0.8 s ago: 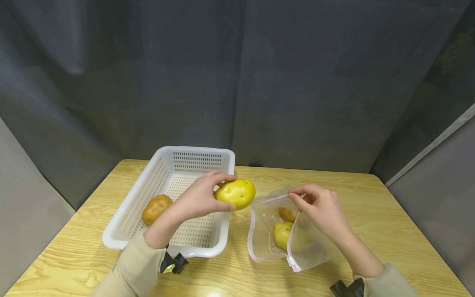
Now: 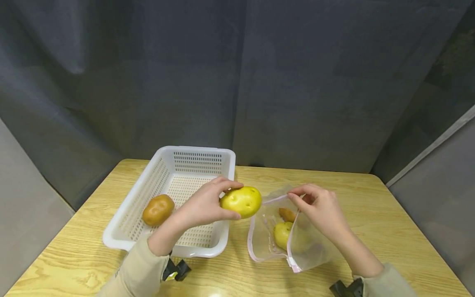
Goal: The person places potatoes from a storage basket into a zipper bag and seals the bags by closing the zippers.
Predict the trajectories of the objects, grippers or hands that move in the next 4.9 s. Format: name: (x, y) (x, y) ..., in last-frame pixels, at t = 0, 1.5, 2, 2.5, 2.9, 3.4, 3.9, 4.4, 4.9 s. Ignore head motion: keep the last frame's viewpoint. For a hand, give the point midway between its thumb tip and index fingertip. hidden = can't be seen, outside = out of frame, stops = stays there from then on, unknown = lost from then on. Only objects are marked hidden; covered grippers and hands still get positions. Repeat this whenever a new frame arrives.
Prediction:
large yellow potato: (241, 202) (258, 221) (262, 224) (268, 228) (270, 229) (273, 228) (276, 230) (279, 226) (277, 221)
left hand: (248, 199) (265, 217) (269, 221) (273, 223) (275, 225) (277, 224) (280, 227) (280, 222) (276, 218)

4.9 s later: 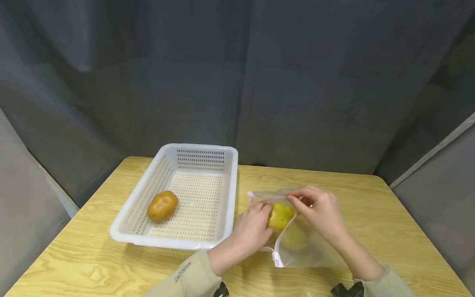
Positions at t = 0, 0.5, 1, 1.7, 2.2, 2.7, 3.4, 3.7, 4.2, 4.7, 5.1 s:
large yellow potato: (279, 216) (279, 215) (269, 221) (263, 229) stops
left hand: (279, 213) (279, 213) (275, 218) (251, 202) (239, 192) (221, 187) (202, 184) (196, 185) (186, 188) (182, 190) (181, 190)
right hand: (293, 196) (296, 196) (293, 197) (290, 199) (289, 201) stops

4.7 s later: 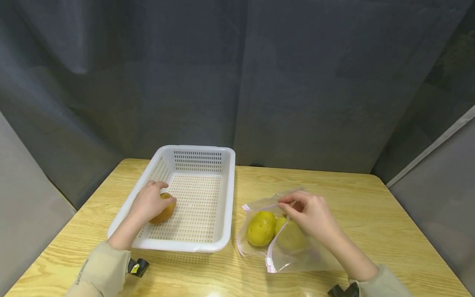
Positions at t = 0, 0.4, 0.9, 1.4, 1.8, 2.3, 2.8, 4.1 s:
brown potato: (161, 208) (161, 208) (161, 208) (165, 210) (166, 210) (168, 206) (169, 201) (181, 195)
left hand: (179, 191) (178, 192) (177, 198) (180, 204) (180, 205) (182, 201) (182, 197) (192, 193)

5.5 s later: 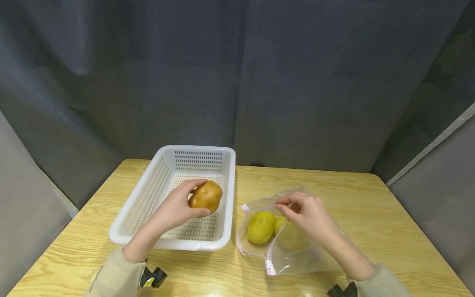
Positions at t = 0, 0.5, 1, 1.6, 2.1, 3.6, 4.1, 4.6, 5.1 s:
brown potato: (206, 197) (216, 202) (223, 204) (229, 209) (233, 212) (248, 221) (255, 225) (264, 227) (269, 228)
left hand: (217, 195) (227, 200) (233, 202) (240, 205) (243, 208) (260, 218) (267, 222) (273, 224) (278, 225)

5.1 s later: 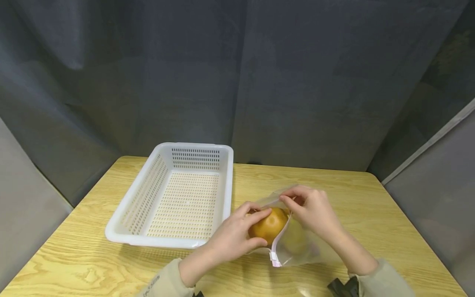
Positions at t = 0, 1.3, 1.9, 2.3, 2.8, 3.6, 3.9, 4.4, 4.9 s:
brown potato: (269, 227) (287, 237) (296, 239) stops
clear zipper bag with pink seal: (288, 227) (288, 227) (287, 227) (287, 227) (288, 227) (293, 231) (293, 231) (298, 230) (300, 230)
left hand: (276, 223) (290, 231) (274, 222) (262, 215) (263, 217) (265, 214) (265, 214) stops
right hand: (286, 196) (290, 197) (291, 197) (292, 198) (294, 198) (302, 200) (317, 222) (312, 263) (308, 272)

